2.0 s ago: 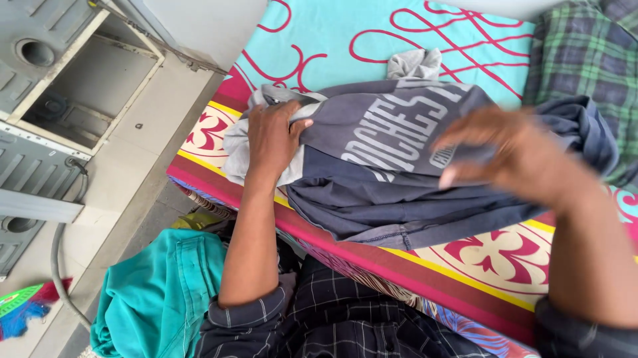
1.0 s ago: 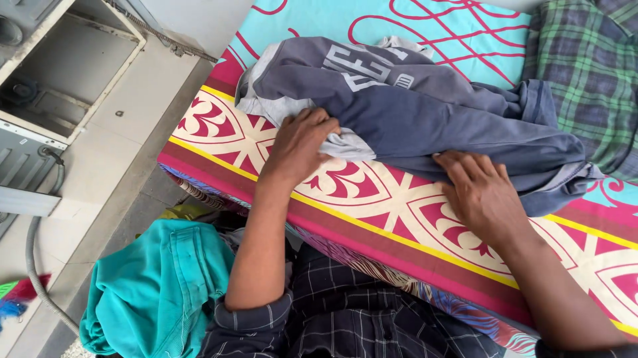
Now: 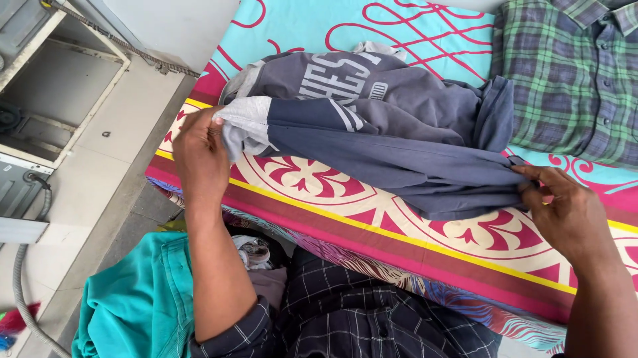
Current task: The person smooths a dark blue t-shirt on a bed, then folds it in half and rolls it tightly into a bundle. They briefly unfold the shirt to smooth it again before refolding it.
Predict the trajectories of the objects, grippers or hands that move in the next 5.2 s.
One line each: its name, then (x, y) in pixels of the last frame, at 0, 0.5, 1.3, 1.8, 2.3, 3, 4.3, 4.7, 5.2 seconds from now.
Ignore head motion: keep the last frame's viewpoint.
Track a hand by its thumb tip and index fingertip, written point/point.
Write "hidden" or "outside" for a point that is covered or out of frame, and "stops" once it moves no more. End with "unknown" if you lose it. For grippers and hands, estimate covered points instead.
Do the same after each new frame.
dark blue t-shirt with grey sleeves: (384, 134) (385, 135) (372, 139) (384, 140) (389, 132) (376, 135) (380, 161) (339, 186) (381, 178)
left hand: (216, 118)/(226, 108) (247, 133)/(245, 121) (186, 123)/(185, 112) (348, 174)/(343, 161) (299, 160)/(310, 153) (286, 176)/(293, 159) (284, 159)/(264, 131) (178, 175)/(136, 162) (289, 135)/(266, 107)
right hand: (531, 188)/(517, 169) (502, 191)/(508, 171) (537, 188)/(544, 174) (515, 198)/(505, 187) (622, 173)/(625, 190) (485, 220)/(515, 183) (424, 245)/(437, 201) (510, 270)/(499, 260) (474, 203)/(491, 189)

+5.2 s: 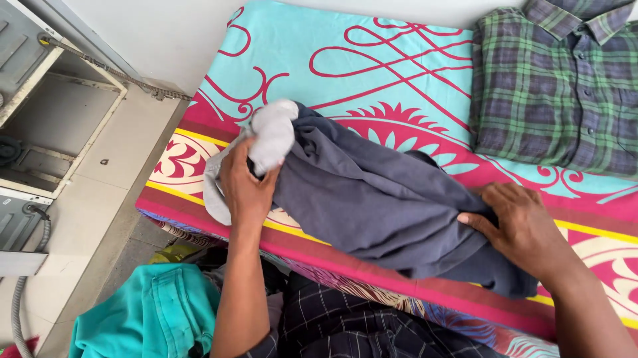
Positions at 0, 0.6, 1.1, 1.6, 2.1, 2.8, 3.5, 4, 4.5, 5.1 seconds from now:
dark blue t-shirt with grey sleeves: (369, 199) (386, 92) (397, 89) (390, 107) (367, 109) (391, 123) (381, 143) (381, 143) (379, 150) (369, 158)
left hand: (275, 161)/(251, 136) (286, 45)/(241, 7) (293, 129)/(285, 122) (264, 156)/(239, 158) (212, 156)/(215, 158) (276, 164)/(274, 170) (357, 217)/(353, 210) (343, 202)/(338, 210) (339, 229)/(326, 239) (435, 264)/(426, 258)
right hand: (464, 219)/(481, 204) (474, 66)/(477, 37) (441, 184)/(446, 166) (442, 180)/(436, 159) (459, 157)/(458, 153) (597, 163)/(591, 143) (558, 199)/(558, 166) (541, 236)/(589, 183) (546, 252)/(561, 226) (517, 273)/(508, 275)

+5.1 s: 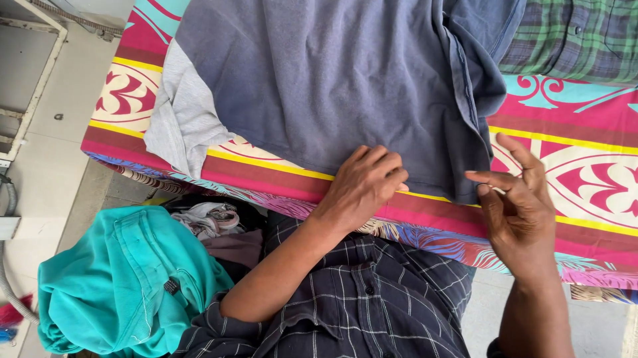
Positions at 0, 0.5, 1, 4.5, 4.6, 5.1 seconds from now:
dark blue t-shirt with grey sleeves: (334, 75) (335, 83) (332, 91) (324, 80) (323, 83) (329, 90)
left hand: (406, 187)/(397, 182) (398, 182)/(386, 187) (393, 188)/(388, 198) (243, 97)/(228, 77) (298, 156)/(282, 142) (320, 186)/(300, 184)
right hand: (485, 186)/(477, 188) (496, 196)/(518, 175) (496, 195)/(510, 221) (427, 191)/(427, 175) (378, 195)/(382, 173) (395, 193)/(407, 174)

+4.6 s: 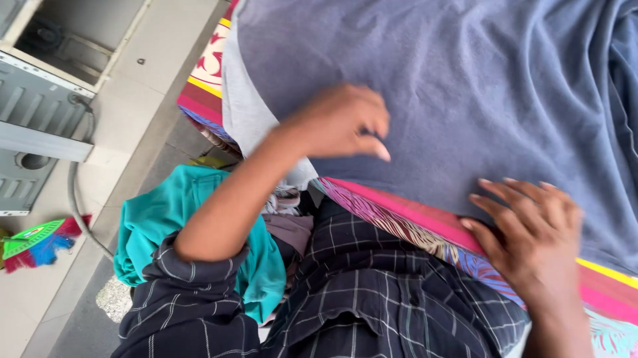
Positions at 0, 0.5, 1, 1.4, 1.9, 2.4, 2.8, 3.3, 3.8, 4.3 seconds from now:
dark blue t-shirt with grey sleeves: (439, 89) (447, 99) (448, 107) (441, 108) (454, 113) (428, 94) (415, 89) (384, 68) (345, 38) (339, 31)
left hand: (387, 160)/(373, 141) (406, 197)/(388, 191) (447, 198)/(437, 204) (439, 204)/(432, 209) (448, 208)/(438, 209) (228, 84)/(204, 82) (196, 85)/(197, 90) (228, 101)/(223, 101) (210, 113)/(210, 85) (256, 128)/(219, 126)
right hand: (464, 221)/(477, 200) (487, 225)/(508, 209) outside outside unknown

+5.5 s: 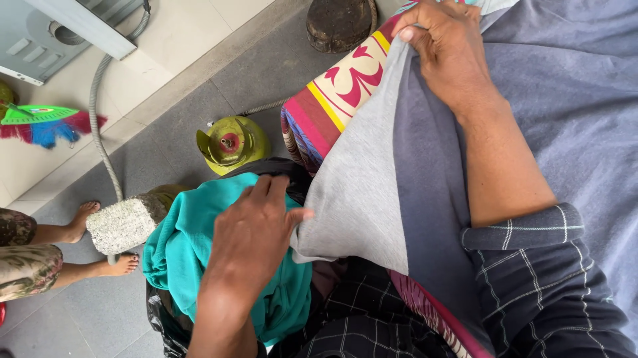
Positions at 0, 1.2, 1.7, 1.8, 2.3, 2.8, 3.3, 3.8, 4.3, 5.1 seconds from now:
dark blue t-shirt with grey sleeves: (538, 139) (561, 148) (544, 149) (543, 150) (565, 225) (574, 264) (576, 247) (577, 257) (573, 259) (574, 273)
left hand: (314, 213)/(283, 184) (365, 98)/(346, 103) (347, 111)/(332, 108) (337, 111)/(322, 100) (421, 189)/(403, 160) (445, 314)/(433, 314) (508, 356)/(518, 352) outside outside outside
right hand: (406, 28)/(398, 33) (408, 35)/(384, 32) (380, 32)/(383, 38) (376, 38)/(379, 45) (488, 172)/(499, 133) outside outside outside outside outside

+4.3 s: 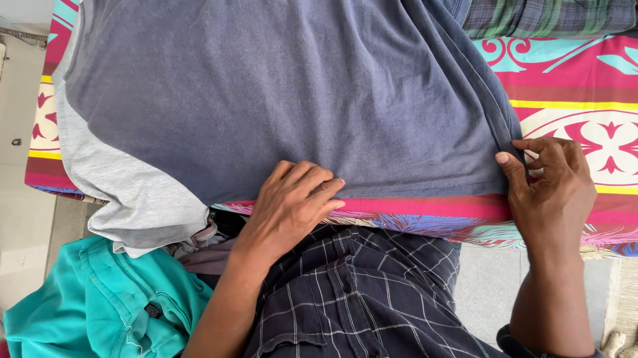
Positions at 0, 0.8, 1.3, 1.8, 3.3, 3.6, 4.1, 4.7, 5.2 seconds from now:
dark blue t-shirt with grey sleeves: (279, 85) (271, 93) (277, 102) (287, 72) (281, 71) (273, 62) (263, 62) (267, 57) (278, 54)
left hand: (341, 199)/(339, 184) (331, 189)/(336, 196) (336, 202)/(346, 211) (364, 223)/(355, 217) (356, 212)/(354, 202) (358, 207)/(355, 198) stops
right hand: (501, 153)/(519, 147) (482, 205)/(514, 152) (516, 202)/(519, 184) (512, 169)/(530, 132) outside outside outside outside outside

